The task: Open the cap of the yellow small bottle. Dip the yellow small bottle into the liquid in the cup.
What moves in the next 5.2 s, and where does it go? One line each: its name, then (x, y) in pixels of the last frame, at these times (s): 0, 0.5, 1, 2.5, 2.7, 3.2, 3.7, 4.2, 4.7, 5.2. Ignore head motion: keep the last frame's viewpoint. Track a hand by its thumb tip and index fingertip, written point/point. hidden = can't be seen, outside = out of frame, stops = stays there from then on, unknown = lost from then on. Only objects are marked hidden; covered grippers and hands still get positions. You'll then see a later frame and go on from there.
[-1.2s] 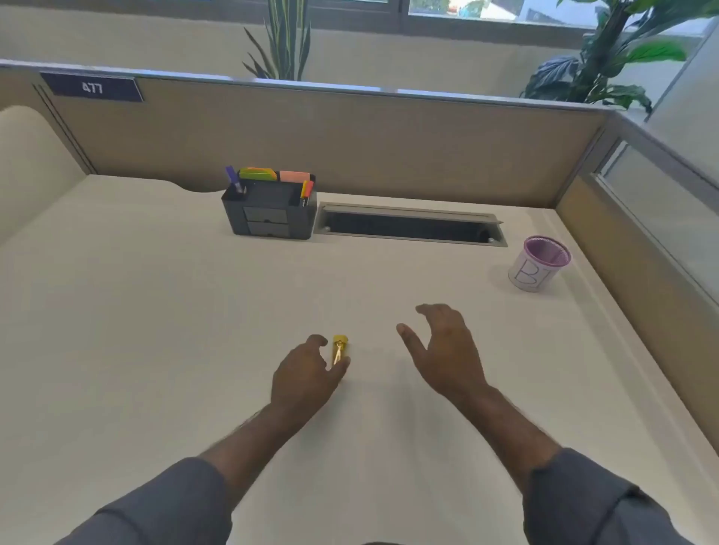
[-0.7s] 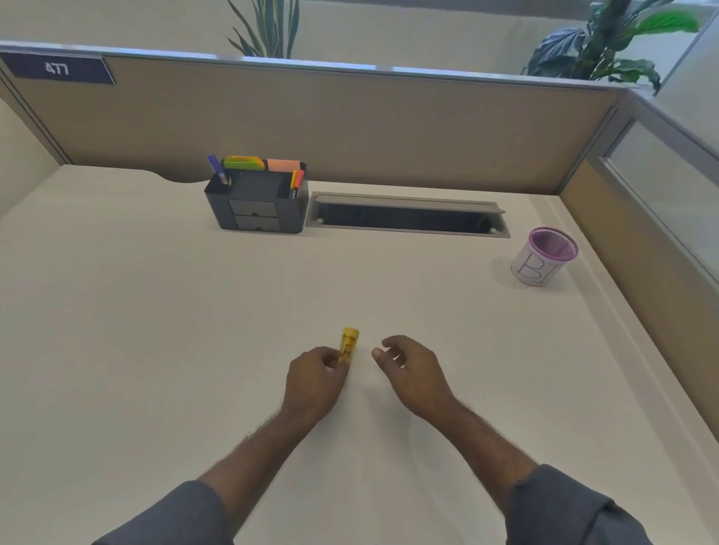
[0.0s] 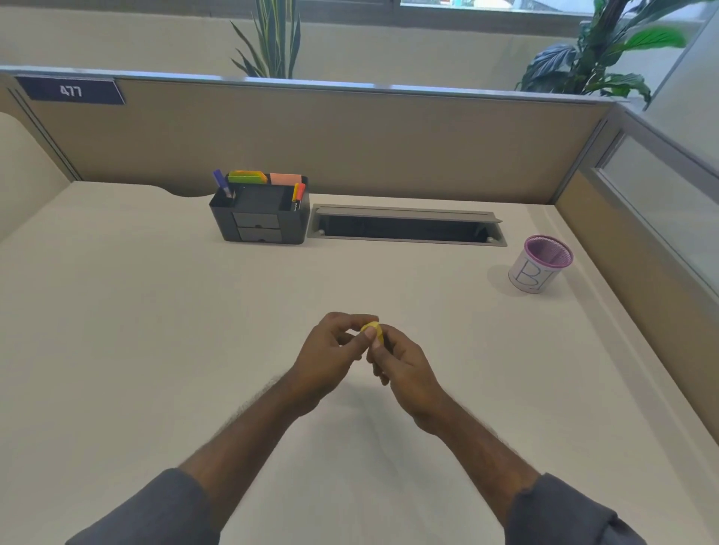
small yellow bottle: (379, 338) (377, 344) (386, 352) (439, 344) (469, 332) (548, 273) (559, 254) (559, 247) (554, 245) (528, 250)
yellow bottle cap: (372, 328) (374, 328) (367, 313) (333, 359) stops
left hand: (375, 327)/(380, 320) (377, 329)/(385, 331) (364, 315)/(370, 312) (414, 334)/(394, 296) (429, 332)/(404, 295) (437, 330)/(410, 297) stops
right hand: (372, 336)/(358, 339) (375, 332)/(368, 353) (381, 360)/(370, 345) (433, 352)/(443, 340) (460, 342)/(469, 328) (537, 276)/(547, 271) (561, 259)/(560, 246) (561, 256)/(562, 242) (554, 251)/(559, 239) (523, 256)/(532, 243)

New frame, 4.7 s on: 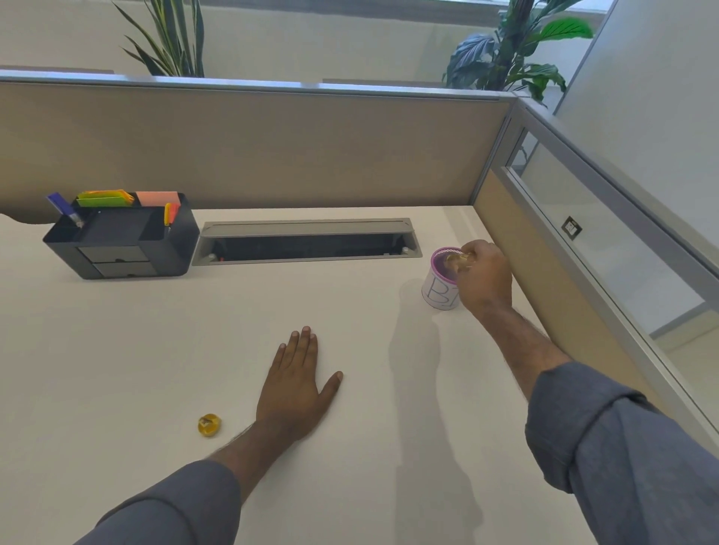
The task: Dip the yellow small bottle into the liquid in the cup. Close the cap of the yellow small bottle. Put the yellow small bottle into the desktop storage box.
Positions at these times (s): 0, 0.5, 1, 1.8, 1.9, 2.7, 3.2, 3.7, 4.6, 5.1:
small yellow bottle: (456, 262) (425, 274) (331, 328) (243, 385) (228, 394) (197, 411) (199, 414) (195, 412) (134, 331) (37, 227)
yellow bottle cap: (209, 425) (209, 425) (201, 416) (186, 401) (181, 398) (180, 410) (186, 407) (185, 405) (129, 320) (37, 215)
left hand: (335, 371)/(309, 331) (332, 369)/(312, 331) (235, 380)/(225, 364) (190, 413)/(189, 392) (185, 414)/(186, 386) (167, 391)/(192, 419) (182, 414)/(197, 391) (186, 414)/(194, 391) (124, 322)/(124, 298) (41, 232)/(36, 210)
right hand: (457, 269)/(461, 255) (420, 280)/(430, 265) (339, 335)/(333, 330) (249, 400)/(246, 387) (239, 405)/(232, 389) (210, 417)/(204, 395) (212, 409)/(204, 409) (204, 407)/(198, 404) (125, 338)/(127, 317) (40, 233)/(39, 213)

